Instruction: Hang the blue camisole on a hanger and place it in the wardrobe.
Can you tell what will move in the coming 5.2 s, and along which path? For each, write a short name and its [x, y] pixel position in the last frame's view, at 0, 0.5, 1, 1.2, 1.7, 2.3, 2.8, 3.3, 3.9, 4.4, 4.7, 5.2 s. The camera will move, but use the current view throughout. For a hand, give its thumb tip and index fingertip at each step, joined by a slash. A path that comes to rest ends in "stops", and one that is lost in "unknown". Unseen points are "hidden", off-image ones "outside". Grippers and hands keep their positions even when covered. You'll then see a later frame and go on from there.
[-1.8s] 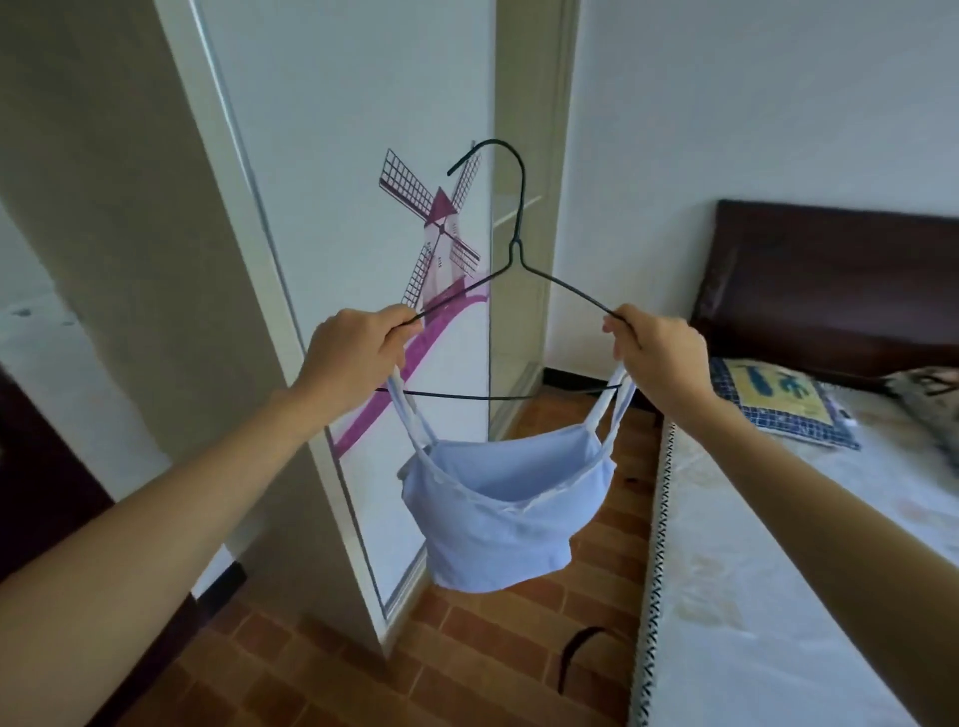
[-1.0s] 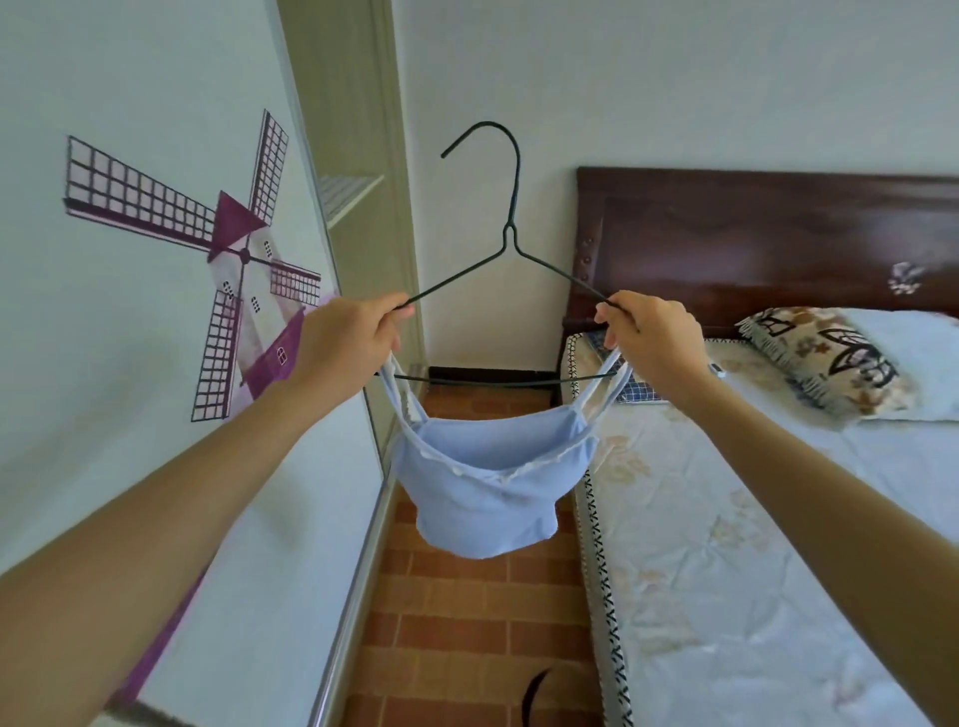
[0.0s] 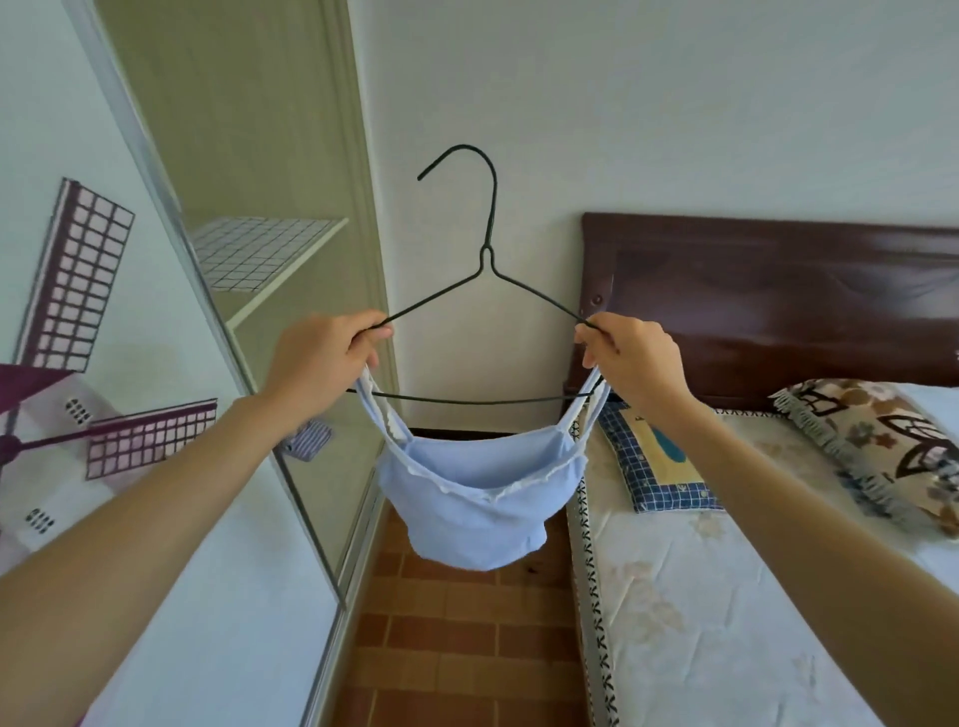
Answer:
black wire hanger: [485, 327] [467, 261] [441, 193] [435, 187] [420, 139] [321, 30] outside outside outside outside outside outside
light blue camisole: [477, 502] [458, 410] [434, 316] [433, 291] [437, 240] [363, 137] [306, 51] [290, 23] [274, 6] outside outside outside
left hand: [380, 325]/[384, 339] [391, 259]/[391, 275] [382, 190]/[382, 202] [380, 187]/[380, 200] [366, 144]/[368, 154] [262, 27]/[266, 37] outside outside outside outside outside outside
right hand: [585, 325]/[585, 348] [544, 269]/[539, 286] [506, 204]/[500, 214] [495, 196]/[491, 207] [465, 148]/[461, 157] [355, 40]/[352, 50] outside outside outside outside outside outside

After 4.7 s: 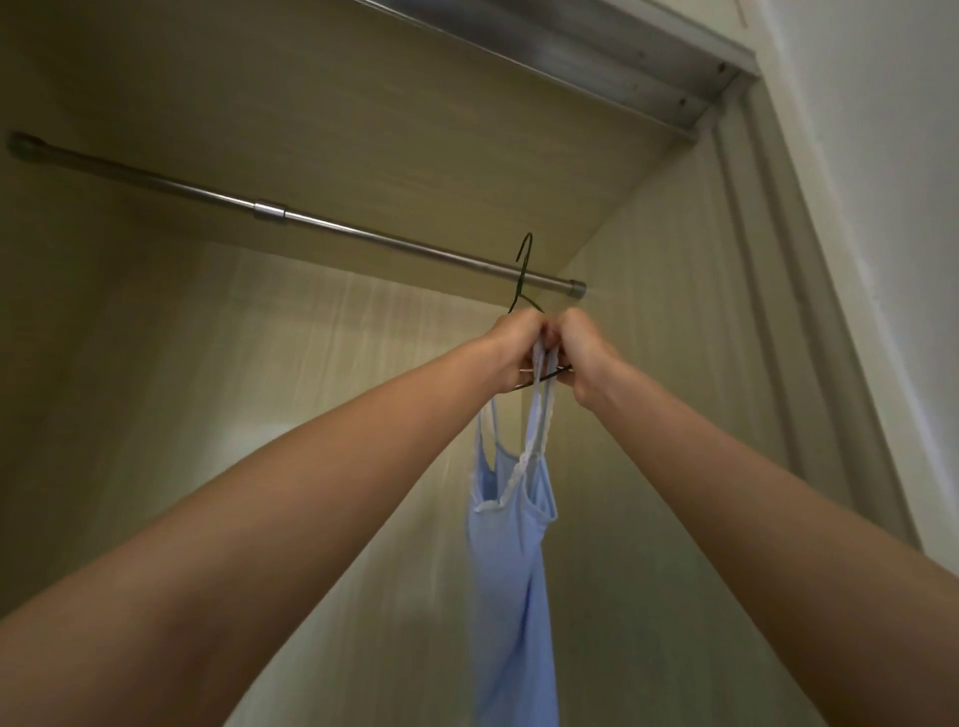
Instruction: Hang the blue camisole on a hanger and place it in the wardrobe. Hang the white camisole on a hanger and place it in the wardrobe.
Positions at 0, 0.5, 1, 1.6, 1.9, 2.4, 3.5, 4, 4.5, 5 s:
black wire hanger: [527, 315] [539, 326] [563, 352] [589, 355] [588, 367] [588, 367] hidden hidden hidden hidden
light blue camisole: [512, 577] [528, 522] [563, 535] [638, 572] [649, 622] [649, 622] hidden hidden hidden hidden
left hand: [541, 345]/[551, 343] [548, 342]/[558, 342] [571, 366]/[584, 370] [573, 356]/[584, 367] [538, 429]/[551, 448] [294, 544]/[342, 588] unknown
right hand: [547, 344]/[540, 343] [554, 340]/[544, 342] [576, 363]/[566, 367] [603, 362]/[603, 367] [608, 438]/[605, 457] [455, 552]/[406, 603] unknown

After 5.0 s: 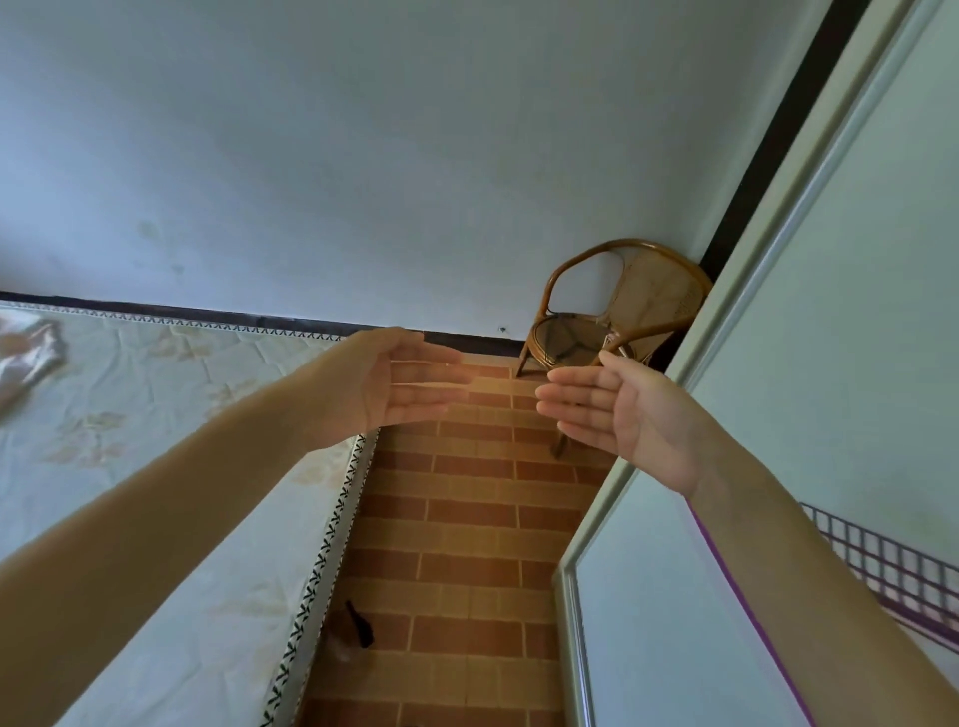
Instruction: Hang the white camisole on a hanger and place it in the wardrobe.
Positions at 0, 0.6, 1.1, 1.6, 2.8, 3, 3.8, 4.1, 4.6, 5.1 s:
left hand: [424, 334]/[452, 356] [410, 255]/[429, 272] [460, 191]/[476, 202] [456, 167]/[469, 179] [390, 122]/[401, 128] [373, 123]/[383, 129] [256, 108]/[267, 112] [217, 112]/[228, 119] [147, 91]/[154, 101] [72, 95]/[84, 101]
right hand: [601, 354]/[548, 377] [539, 251]/[507, 267] [548, 186]/[524, 197] [532, 159]/[514, 170] [427, 118]/[420, 128] [405, 120]/[398, 130] [284, 101]/[280, 111] [240, 103]/[238, 114] [164, 85]/[163, 97] [99, 82]/[98, 94]

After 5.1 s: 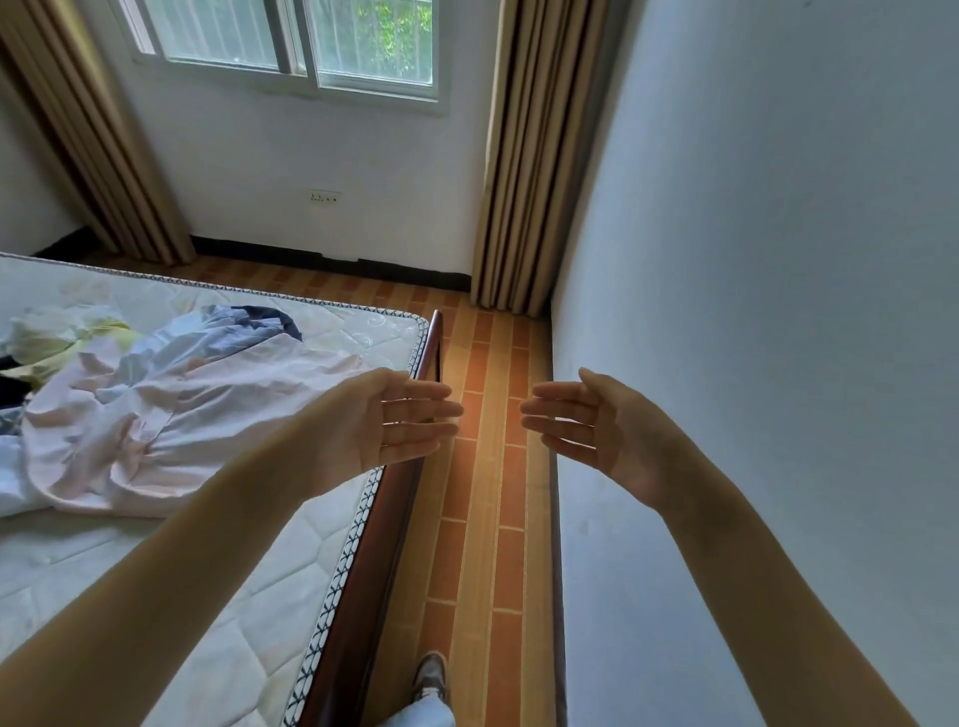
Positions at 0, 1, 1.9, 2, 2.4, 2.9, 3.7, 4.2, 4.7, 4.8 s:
left hand: [411, 381]/[451, 396] [461, 192]/[482, 208] [454, 133]/[469, 143] [452, 125]/[467, 135] [437, 120]/[450, 131] [433, 93]/[444, 100] [363, 86]/[373, 92] [297, 88]/[308, 93] [221, 100]/[229, 106] [202, 97]/[209, 103]
right hand: [577, 374]/[531, 395] [548, 194]/[521, 206] [530, 132]/[512, 141] [528, 124]/[510, 134] [506, 119]/[491, 129] [487, 94]/[476, 104] [405, 82]/[398, 92] [334, 75]/[329, 85] [244, 80]/[243, 94] [224, 79]/[225, 93]

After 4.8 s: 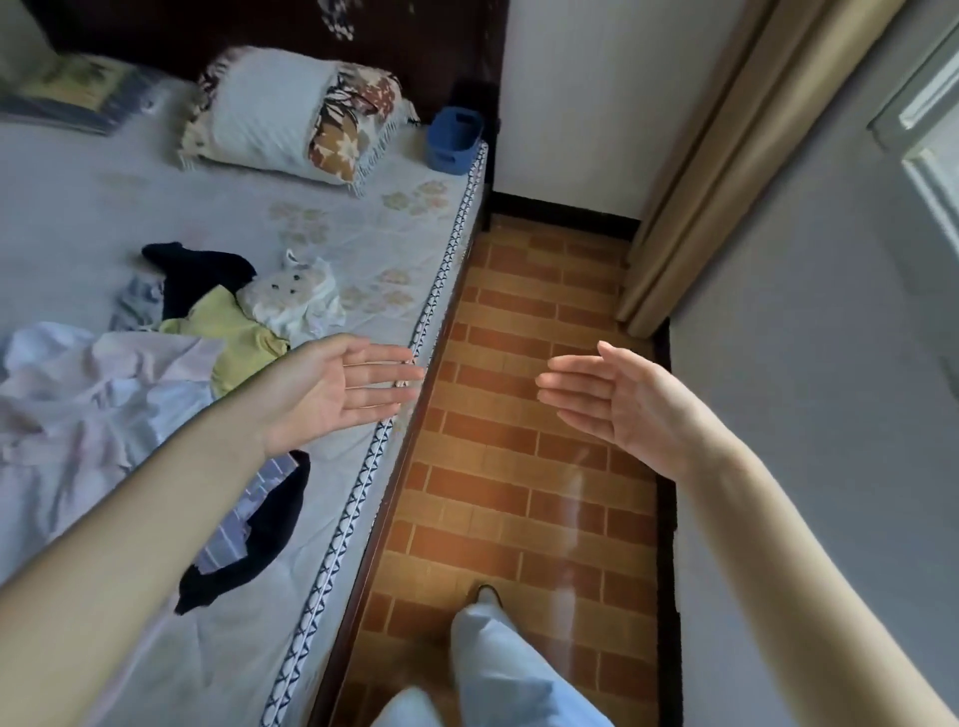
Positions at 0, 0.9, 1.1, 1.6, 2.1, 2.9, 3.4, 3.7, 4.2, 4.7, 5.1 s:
white camisole with fuzzy bear: [292, 298] [292, 298] [292, 298] [292, 298] [292, 298] [300, 296] [273, 253] [242, 189] outside outside [155, 114]
left hand: [372, 346]/[413, 359] [260, 190]/[291, 199] [233, 186]/[265, 196] [220, 201]/[246, 206] [253, 237]/[259, 235] [272, 273]/[267, 275] [237, 228]/[239, 229] [171, 165]/[180, 168] outside outside outside
right hand: [597, 349]/[548, 368] [410, 147]/[386, 172] [371, 147]/[350, 170] [315, 160]/[307, 180] [300, 215]/[296, 225] [277, 261]/[285, 262] [267, 216]/[273, 215] [225, 141]/[231, 144] outside outside outside

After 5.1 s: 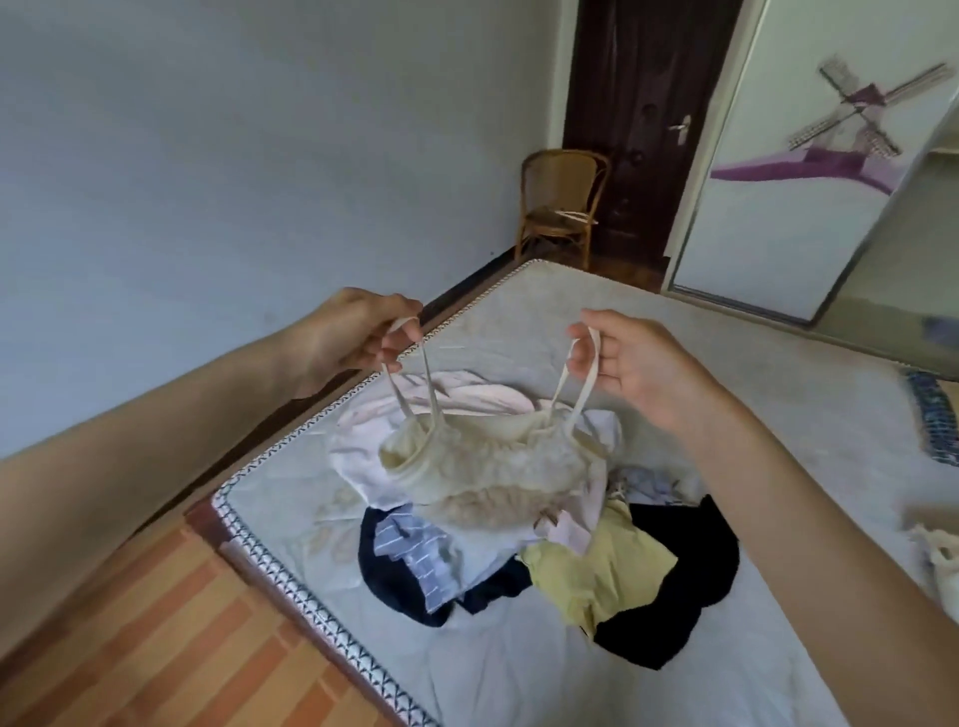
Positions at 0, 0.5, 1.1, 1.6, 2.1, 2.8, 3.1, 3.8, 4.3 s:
white camisole with fuzzy bear: [491, 472] [187, 563] outside outside outside outside outside [68, 227] [145, 199]
left hand: [420, 307]/[421, 337] outside outside outside outside outside outside [76, 156]/[68, 165] [172, 133]/[167, 143]
right hand: [578, 312]/[564, 336] [200, 345]/[195, 369] outside outside outside outside outside [92, 172]/[82, 174] [176, 151]/[171, 155]

